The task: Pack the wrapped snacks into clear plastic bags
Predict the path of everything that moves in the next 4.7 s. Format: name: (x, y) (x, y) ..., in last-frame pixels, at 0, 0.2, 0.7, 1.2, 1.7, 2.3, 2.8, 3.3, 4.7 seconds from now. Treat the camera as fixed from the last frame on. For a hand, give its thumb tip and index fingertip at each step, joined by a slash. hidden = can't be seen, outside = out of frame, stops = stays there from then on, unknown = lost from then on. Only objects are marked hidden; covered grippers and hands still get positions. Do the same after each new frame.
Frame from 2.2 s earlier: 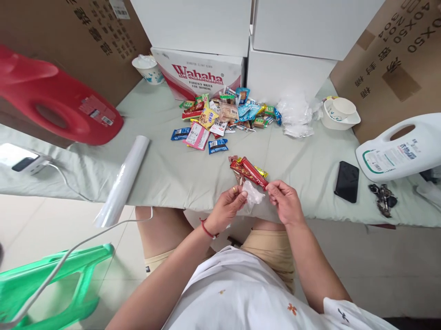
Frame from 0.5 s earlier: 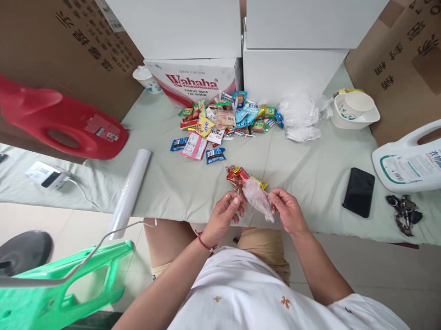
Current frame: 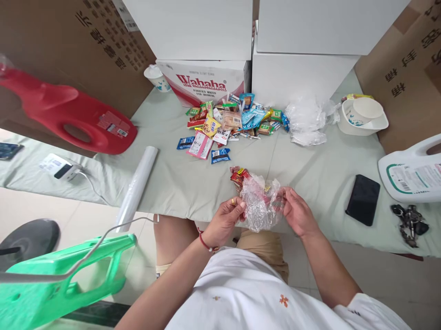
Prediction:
clear plastic bag: (260, 204) (261, 209) (266, 200) (264, 210) (257, 210) (256, 221) (261, 202) (267, 200) (291, 214)
left hand: (248, 203)/(242, 212) (248, 209)/(243, 217) (254, 213)/(248, 228) (231, 216)/(227, 235) (204, 213)/(207, 222) (235, 203)/(235, 209) (223, 202)/(221, 205) (218, 193)/(225, 208) (260, 231)/(265, 213)
right hand: (287, 191)/(281, 193) (275, 202)/(271, 196) (280, 195)/(281, 199) (287, 194)/(288, 197) (302, 195)/(305, 199) (274, 205)/(276, 198) (309, 183)/(279, 188) (305, 194)/(304, 203) (328, 200)/(327, 204)

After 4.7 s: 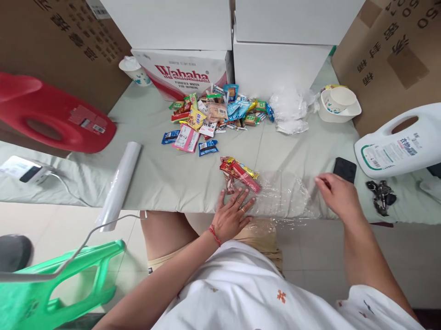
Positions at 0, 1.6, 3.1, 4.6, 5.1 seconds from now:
clear plastic bag: (279, 197) (247, 181) (250, 189) stops
left hand: (251, 217)/(254, 199) (226, 191)/(225, 175) (212, 182)/(212, 185) (225, 175)/(233, 165) (229, 199)/(231, 166)

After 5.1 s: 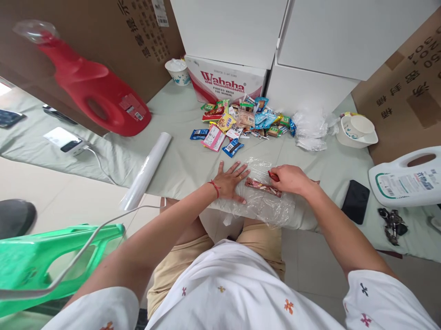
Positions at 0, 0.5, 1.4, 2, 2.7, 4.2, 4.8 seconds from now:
clear plastic bag: (265, 194) (264, 191) (268, 196) (268, 196) (270, 197) (270, 181) (272, 183)
bunch of red and yellow snack sticks: (265, 185) (282, 202) (266, 182) (264, 182) (264, 183) (269, 187) (272, 186)
left hand: (245, 201)/(250, 170) (249, 197)/(251, 170) (244, 203)/(250, 170) (243, 202)/(250, 170) (243, 202)/(250, 170) (242, 180)/(241, 182) (266, 191)/(274, 187)
right hand: (271, 181)/(273, 181) (285, 199)/(285, 200) (267, 185)/(270, 176) (271, 184)/(270, 178) (268, 181)/(262, 177) (300, 189)/(298, 191) (279, 164)/(279, 155)

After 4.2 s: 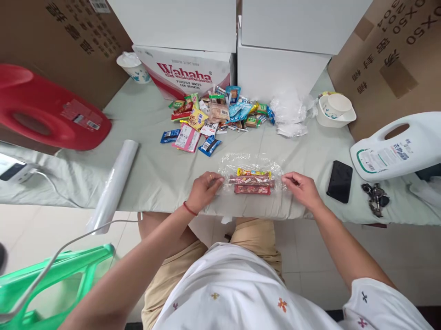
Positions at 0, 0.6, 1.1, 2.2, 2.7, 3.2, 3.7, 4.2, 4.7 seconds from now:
clear plastic bag: (252, 176) (255, 174) (251, 175) (259, 180) (262, 183) (247, 179) (248, 185) (250, 183) (246, 182)
left hand: (222, 180)/(223, 182) (248, 188)/(257, 182) (245, 189)/(253, 184) (250, 189)/(252, 179) (250, 190)/(252, 178) (251, 191)/(255, 180) (241, 183)/(250, 176) (247, 184)/(256, 174) (236, 182)/(242, 174)
right hand: (283, 180)/(282, 182) (261, 157)/(260, 147) (261, 185)/(254, 185) (274, 186)/(266, 184) (279, 175)/(280, 178) (255, 177)/(253, 179) (241, 196)/(247, 176) (263, 188)/(262, 173) (252, 190)/(253, 172)

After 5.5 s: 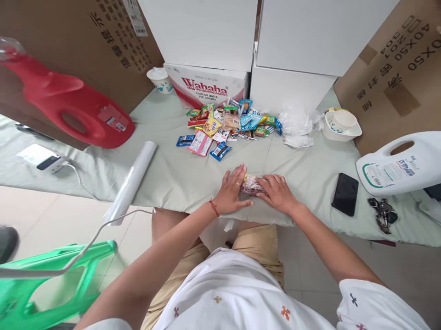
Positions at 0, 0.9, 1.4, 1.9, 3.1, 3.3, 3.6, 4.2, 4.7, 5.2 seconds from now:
clear plastic bag: (252, 184) (264, 190) (323, 158) (363, 115) stops
bunch of red and yellow snack sticks: (252, 184) (264, 190) (323, 158) (363, 115) stops
clear plastic bag: hidden hidden hidden (295, 138) (263, 182) (265, 181) (276, 185) (268, 194) (258, 201) (256, 199)
left hand: (254, 202)/(250, 170) (258, 192)/(265, 185) (239, 189)/(243, 189) (237, 193)/(243, 191) (259, 183)/(256, 185) (262, 181)/(255, 185) (273, 194)/(266, 191) (256, 193)/(251, 194) (238, 192)/(234, 198) (234, 192)/(230, 196)
right hand: (257, 194)/(256, 179) (266, 195)/(259, 187) (348, 154)/(334, 163) (307, 127)/(306, 132) (275, 184)/(275, 187) (269, 194)/(272, 185) (280, 191)/(279, 193) (289, 200)/(289, 204) (274, 189)/(273, 191) (284, 187)/(286, 175)

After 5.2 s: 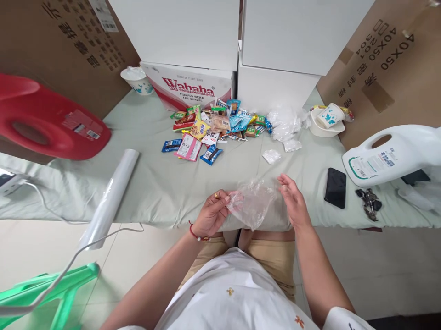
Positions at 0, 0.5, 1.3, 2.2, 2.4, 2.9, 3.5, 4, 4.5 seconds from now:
clear plastic bag: (253, 203) (242, 205) (232, 185) (229, 201) (236, 209) (237, 192) (246, 179) (243, 193) (243, 191)
left hand: (231, 198)/(226, 202) (239, 189)/(235, 179) (220, 171)/(220, 179) (202, 169)/(205, 178) (208, 175)/(207, 184) (215, 191)/(217, 193) (235, 197)/(233, 181) (195, 204)/(209, 188) (230, 200)/(231, 184)
right hand: (280, 187)/(280, 176) (248, 191)/(245, 191) (252, 175)/(247, 174) (243, 203)/(244, 199) (262, 189)/(260, 190) (249, 175)/(253, 176) (259, 170)/(263, 171) (269, 174)/(273, 179) (265, 187)/(267, 190)

